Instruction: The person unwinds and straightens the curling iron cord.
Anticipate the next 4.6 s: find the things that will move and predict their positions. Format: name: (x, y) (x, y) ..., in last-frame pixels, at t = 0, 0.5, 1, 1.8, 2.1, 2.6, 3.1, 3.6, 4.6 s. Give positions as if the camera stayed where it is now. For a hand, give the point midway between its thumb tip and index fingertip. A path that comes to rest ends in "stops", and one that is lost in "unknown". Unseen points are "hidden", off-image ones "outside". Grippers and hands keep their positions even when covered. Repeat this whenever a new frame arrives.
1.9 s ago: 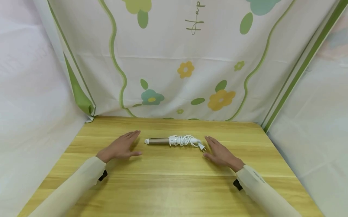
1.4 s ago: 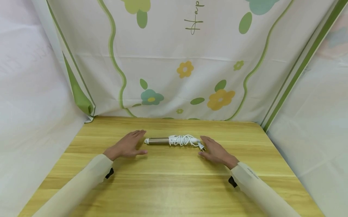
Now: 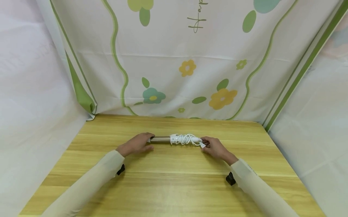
white and gold curling iron with cord: (176, 139) (176, 139) (176, 139) (176, 140) (175, 141) (173, 142) (171, 143) (171, 145) (169, 145)
right hand: (201, 144) (201, 145) (201, 144) (199, 146) (199, 147) (199, 148) (198, 151) (199, 155) (196, 153)

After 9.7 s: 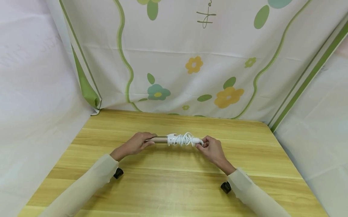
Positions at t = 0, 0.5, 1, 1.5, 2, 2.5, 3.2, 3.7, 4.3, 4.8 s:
right hand: (198, 147) (198, 146) (199, 144) (200, 144) (201, 145) (195, 148) (195, 145) (195, 139) (189, 139) (192, 139)

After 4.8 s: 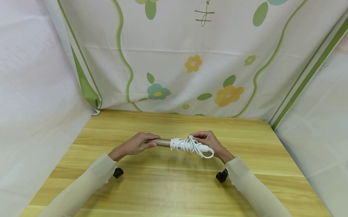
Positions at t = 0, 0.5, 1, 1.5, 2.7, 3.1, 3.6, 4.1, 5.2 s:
white and gold curling iron with cord: (178, 144) (175, 143) (169, 137) (168, 135) (172, 139) (171, 139) (170, 140) (166, 135) (166, 131)
left hand: (158, 143) (156, 142) (150, 138) (149, 136) (152, 139) (152, 140) (150, 140) (147, 137) (146, 134)
right hand: (191, 138) (199, 133) (208, 137) (212, 149) (206, 156) (199, 150) (202, 139) (209, 136) (207, 159)

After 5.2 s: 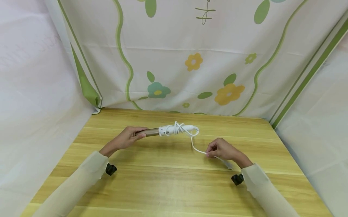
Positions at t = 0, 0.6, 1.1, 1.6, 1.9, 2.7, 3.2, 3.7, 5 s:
white and gold curling iron with cord: (166, 130) (164, 130) (164, 131) (164, 131) (164, 132) (164, 133) (163, 135) (160, 133) (157, 126)
left hand: (147, 133) (145, 133) (144, 133) (144, 133) (144, 133) (144, 134) (143, 136) (141, 135) (137, 129)
right hand: (207, 157) (213, 156) (216, 155) (205, 136) (198, 133) (196, 142) (197, 132) (200, 126) (192, 148)

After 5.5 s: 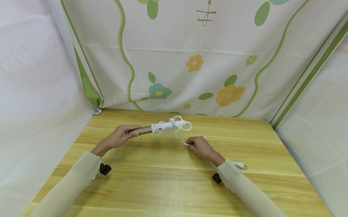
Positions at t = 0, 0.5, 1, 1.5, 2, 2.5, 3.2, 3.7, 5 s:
white and gold curling iron with cord: (158, 128) (158, 128) (158, 129) (155, 130) (151, 131) (148, 131) (147, 127) (148, 131) (146, 128)
left hand: (138, 131) (137, 131) (137, 132) (136, 133) (131, 134) (127, 134) (126, 131) (127, 134) (125, 132)
right hand: (186, 147) (179, 149) (172, 138) (174, 135) (180, 129) (180, 127) (181, 145) (182, 131) (180, 137)

